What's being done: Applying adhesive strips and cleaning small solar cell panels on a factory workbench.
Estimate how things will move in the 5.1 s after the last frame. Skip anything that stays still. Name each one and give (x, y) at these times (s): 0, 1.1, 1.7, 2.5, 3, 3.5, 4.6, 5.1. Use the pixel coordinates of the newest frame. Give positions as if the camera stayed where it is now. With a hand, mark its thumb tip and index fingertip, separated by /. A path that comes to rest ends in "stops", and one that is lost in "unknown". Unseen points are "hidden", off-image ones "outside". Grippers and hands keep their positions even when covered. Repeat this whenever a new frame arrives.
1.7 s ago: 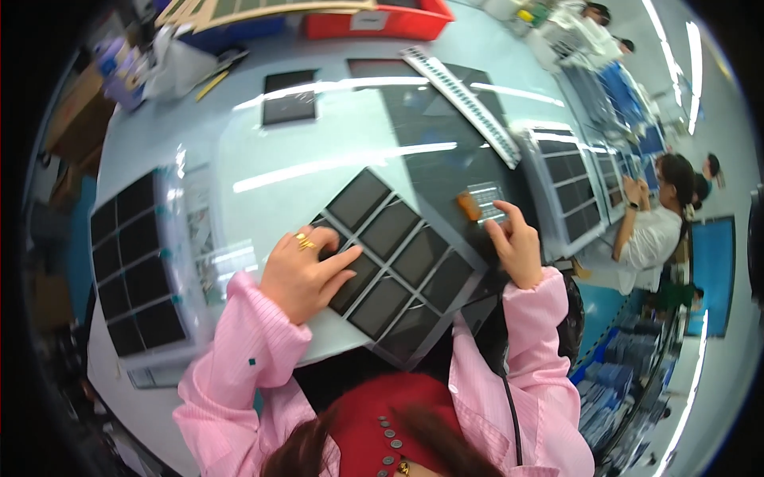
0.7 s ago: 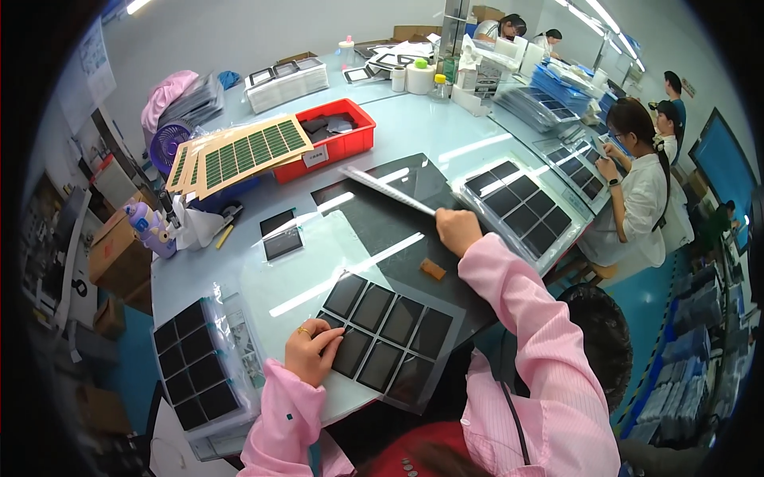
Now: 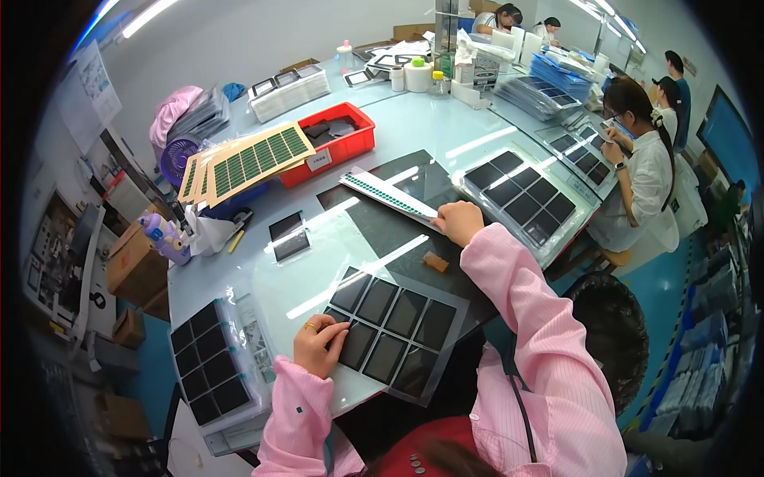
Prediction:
white strip of green adhesive tabs: (394, 197) (313, 264) (339, 266) (332, 228) (327, 262) (365, 291) (358, 333) (356, 330)
left hand: (343, 332)/(345, 325) (403, 271)/(410, 259) (405, 276)/(404, 259) (352, 249)/(351, 247) (297, 237)/(289, 235) (272, 301)/(260, 274) (424, 333)/(406, 335) (424, 330)/(409, 330)
right hand: (435, 219)/(443, 220) (419, 283)/(416, 253) (414, 281)/(407, 264) (415, 307)/(425, 313) (451, 335)/(461, 336) (475, 333)/(477, 325) (443, 306)/(441, 302) (447, 321)/(446, 316)

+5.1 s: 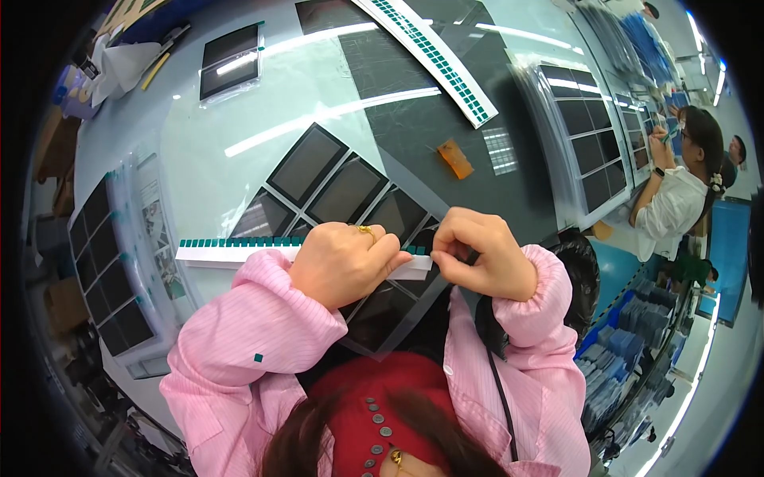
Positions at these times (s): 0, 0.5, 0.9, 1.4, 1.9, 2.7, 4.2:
white strip of green adhesive tabs: (298, 253) (300, 253) (302, 252) (301, 252) (302, 250) (261, 271) (262, 273)
left hand: (401, 258)/(380, 253) (414, 275)/(419, 233) (418, 276)/(417, 235) (416, 276)/(415, 235) (419, 275)/(420, 236) (366, 303)/(367, 266) (369, 308)/(377, 289)
right hand: (440, 258)/(442, 253) (443, 211)/(447, 213) (441, 213)/(446, 215) (437, 214)/(445, 215) (441, 217)/(446, 215) (421, 214)/(448, 195) (399, 271)/(405, 272)

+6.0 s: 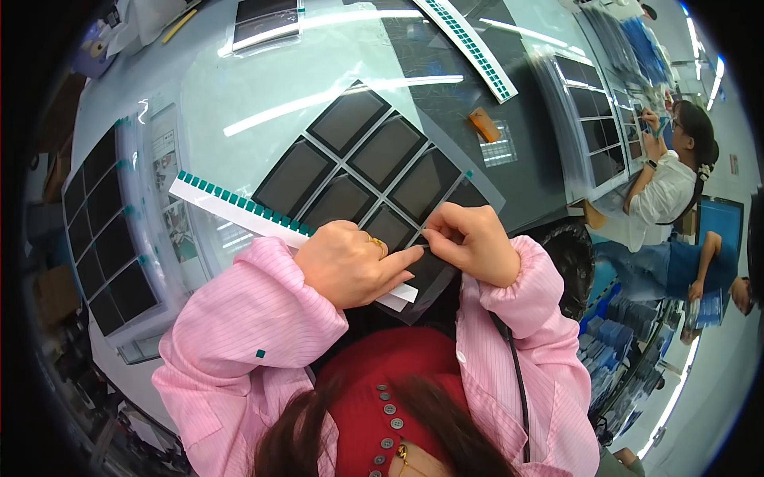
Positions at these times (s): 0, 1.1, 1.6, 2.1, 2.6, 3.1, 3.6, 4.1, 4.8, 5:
white strip of green adhesive tabs: (289, 231) (258, 227) (257, 222) (260, 222) (260, 223) (261, 223) (261, 224) (260, 220) (239, 201) (241, 202)
left hand: (402, 276)/(414, 251) (371, 251)/(375, 212) (362, 230)/(371, 215) (372, 244)/(370, 220) (371, 244)/(370, 224) (374, 251)/(371, 234) (371, 247)/(384, 224) (358, 227)/(370, 196) (327, 189)/(329, 177) (328, 188)/(332, 172)
right hand: (428, 236)/(432, 232) (405, 229)/(411, 204) (394, 237)/(398, 231) (402, 201)/(404, 203) (396, 200)/(402, 204) (392, 202)/(401, 203) (396, 209)/(408, 202) (392, 196)/(416, 188) (362, 210)/(367, 204) (365, 245)/(370, 240)

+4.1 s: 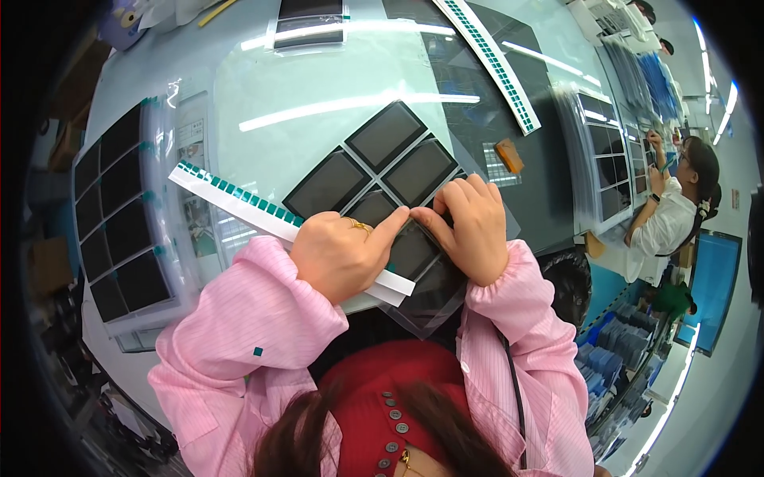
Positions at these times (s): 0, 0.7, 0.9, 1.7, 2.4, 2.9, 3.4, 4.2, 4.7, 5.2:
white strip of green adhesive tabs: (284, 224) (267, 202) (268, 203) (272, 208) (276, 207) (275, 209) (270, 209) (270, 205) (316, 206) (351, 211)
clear sheet of eight dark panels: (409, 213) (409, 213) (409, 213) (409, 213) (409, 213) (409, 213) (409, 213) (406, 217) (405, 218) (395, 234)
left hand: (382, 241)/(398, 212) (358, 201)/(363, 191) (359, 201)/(366, 186) (370, 222)/(371, 205) (376, 235)/(368, 223) (377, 234)/(369, 218) (367, 217)/(366, 195) (356, 212)/(345, 222) (402, 217)/(406, 214) (432, 234)/(439, 220)
right hand: (416, 214)/(441, 209) (390, 226)/(395, 221) (392, 260)/(397, 256) (388, 181)/(394, 188) (387, 183)/(396, 186) (382, 182)/(392, 184) (393, 193)/(410, 184) (446, 176)/(458, 163) (492, 205)/(496, 202) (477, 230)/(484, 215)

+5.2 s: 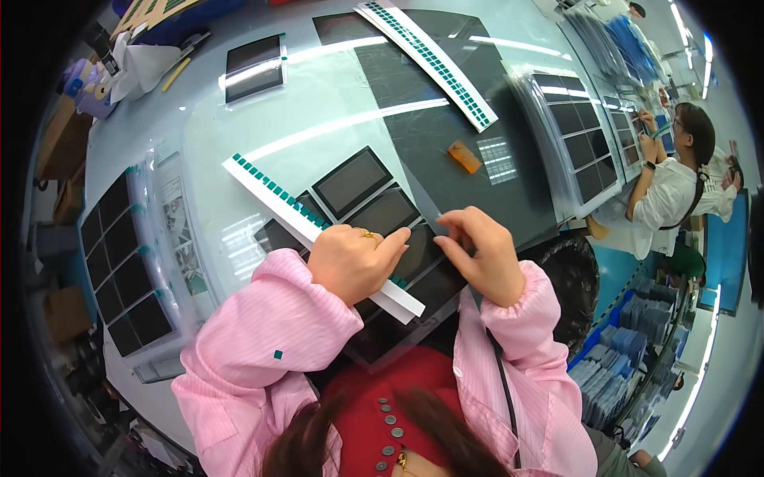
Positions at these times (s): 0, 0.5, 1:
right hand: (442, 238)/(446, 222) (420, 267)/(420, 260) (437, 215)/(439, 219)

